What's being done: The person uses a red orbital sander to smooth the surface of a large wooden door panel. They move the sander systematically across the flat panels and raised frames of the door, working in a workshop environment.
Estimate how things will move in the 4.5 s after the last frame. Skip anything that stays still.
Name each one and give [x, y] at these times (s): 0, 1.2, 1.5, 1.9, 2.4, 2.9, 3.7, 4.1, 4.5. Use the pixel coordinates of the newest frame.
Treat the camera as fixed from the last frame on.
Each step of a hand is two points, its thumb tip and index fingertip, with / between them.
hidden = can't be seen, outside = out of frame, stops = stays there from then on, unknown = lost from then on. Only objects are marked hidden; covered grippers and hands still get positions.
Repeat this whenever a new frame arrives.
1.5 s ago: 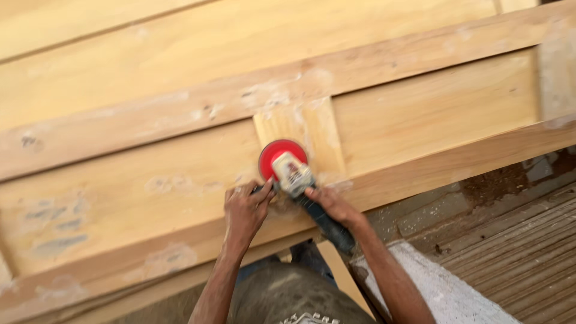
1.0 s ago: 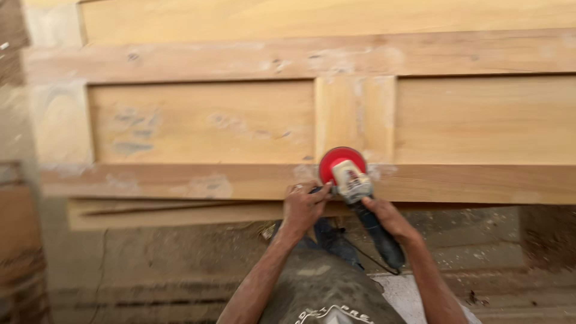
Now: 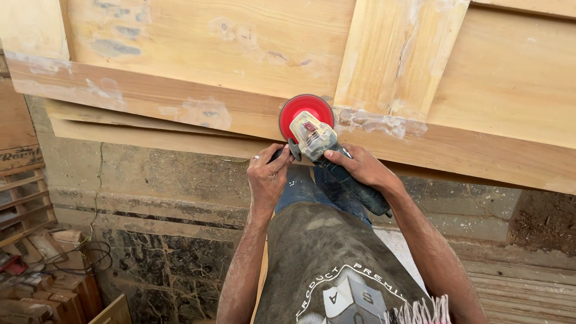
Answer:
red disc power sander: [320, 146] [374, 149] [388, 148] [422, 156] [359, 142] [179, 123] [35, 77] [66, 82] [87, 87]
left hand: [290, 158]/[289, 146] [343, 158]/[345, 147] [356, 155]/[359, 145] [386, 160]/[396, 149] [320, 141]/[330, 126] [146, 136]/[139, 123] [21, 98]/[5, 85] [46, 109]/[30, 93] [65, 116]/[48, 99]
right hand: [328, 152]/[331, 159] [383, 157]/[379, 163] [397, 156]/[390, 158] [431, 168]/[416, 174] [367, 152]/[350, 163] [195, 128]/[204, 147] [36, 76]/[73, 95] [78, 81]/[114, 104] [105, 90]/[138, 107]

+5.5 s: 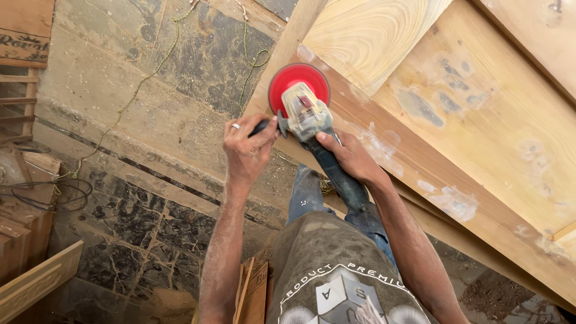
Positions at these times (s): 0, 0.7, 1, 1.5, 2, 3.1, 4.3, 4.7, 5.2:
red disc power sander: [311, 121] [352, 179] [356, 187] [360, 190] [362, 197] [400, 233] [360, 159] [406, 130] [302, 94]
left hand: [276, 136]/[277, 125] [320, 187]/[326, 175] [323, 193]/[331, 182] [326, 198]/[334, 187] [327, 201]/[338, 192] [360, 234]/[380, 229] unknown
right hand: [320, 135]/[318, 145] [361, 191]/[352, 186] [364, 199]/[355, 195] [366, 206]/[357, 199] [366, 212]/[357, 205] [374, 253]/[403, 239] [314, 176]/[348, 177] [368, 178]/[411, 188] [280, 142]/[352, 143]

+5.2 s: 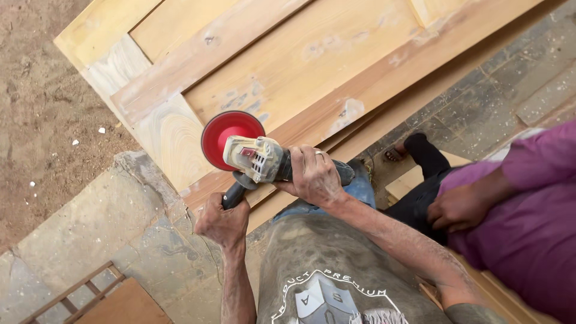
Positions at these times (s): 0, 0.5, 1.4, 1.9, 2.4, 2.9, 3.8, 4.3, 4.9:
red disc power sander: [257, 158] [392, 166] [424, 150] [479, 142] [507, 135] [494, 129] outside outside outside
left hand: [233, 198]/[228, 201] [363, 194]/[350, 188] [411, 178]/[400, 165] [467, 174]/[456, 161] [496, 168]/[483, 156] [473, 152]/[466, 143] outside/[575, 89] outside outside
right hand: [272, 183]/[292, 148] [401, 192]/[401, 167] [440, 154]/[447, 152] [502, 147]/[502, 145] [535, 139]/[527, 136] [516, 134]/[504, 135] outside outside outside

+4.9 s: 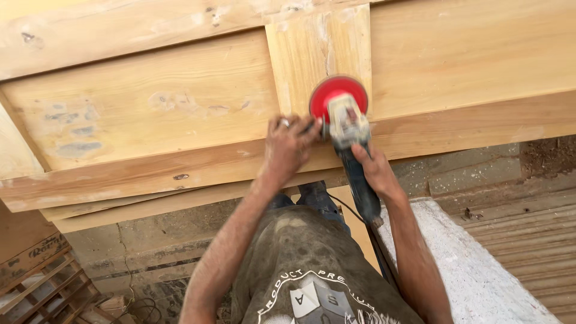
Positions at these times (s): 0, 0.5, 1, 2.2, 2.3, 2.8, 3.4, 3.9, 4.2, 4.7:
red disc power sander: [348, 131] [358, 71] [324, 141] [318, 103] [317, 110] [315, 177] outside [313, 2] outside outside
left hand: [316, 136]/[322, 120] [324, 64]/[330, 48] [289, 145]/[298, 130] [285, 109]/[289, 94] [282, 119]/[287, 104] [281, 176]/[288, 163] [232, 7]/outside [283, 32]/[276, 15] [323, 23]/[318, 3] outside
right hand: [358, 144]/[349, 149] [368, 74]/[348, 91] [330, 156]/[324, 165] [324, 114]/[320, 124] [323, 123]/[320, 134] [319, 184]/[317, 183] [274, 8]/[281, 36] [322, 2]/[327, 26] outside/[365, 23] outside/[347, 13]

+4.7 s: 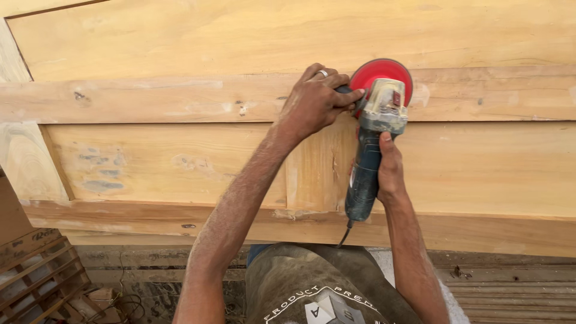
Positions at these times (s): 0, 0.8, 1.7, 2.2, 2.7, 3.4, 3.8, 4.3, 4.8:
red disc power sander: [381, 119] [217, 118] [76, 129] [42, 139] [79, 150] [203, 129] [309, 124] [403, 114] [501, 114]
left hand: [348, 102]/[362, 94] [196, 108]/[198, 98] [62, 140]/[54, 131] [41, 155]/[31, 148] [72, 166]/[65, 159] [184, 143]/[182, 134] [279, 139]/[280, 130] [367, 132]/[367, 123] [452, 129]/[459, 114]
right hand: [389, 132]/[360, 134] [214, 133]/[215, 135] [67, 133]/[103, 146] [26, 143]/[72, 150] [68, 154]/[108, 162] [197, 136]/[223, 151] [313, 134]/[322, 145] [415, 119]/[412, 134] [519, 120]/[499, 140]

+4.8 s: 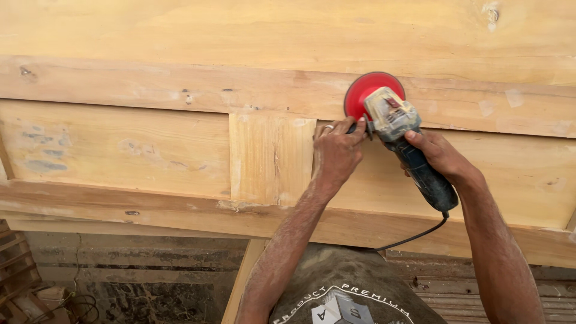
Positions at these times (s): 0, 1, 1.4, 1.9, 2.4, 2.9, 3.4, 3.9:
red disc power sander: [396, 124] [429, 107] [487, 105] outside outside outside outside outside
left hand: [358, 134]/[363, 122] [392, 121]/[394, 112] [452, 117]/[455, 107] [528, 128]/[556, 113] outside outside outside outside
right hand: [406, 130]/[399, 148] [440, 116]/[429, 132] [506, 113]/[481, 129] outside/[543, 151] outside outside outside outside

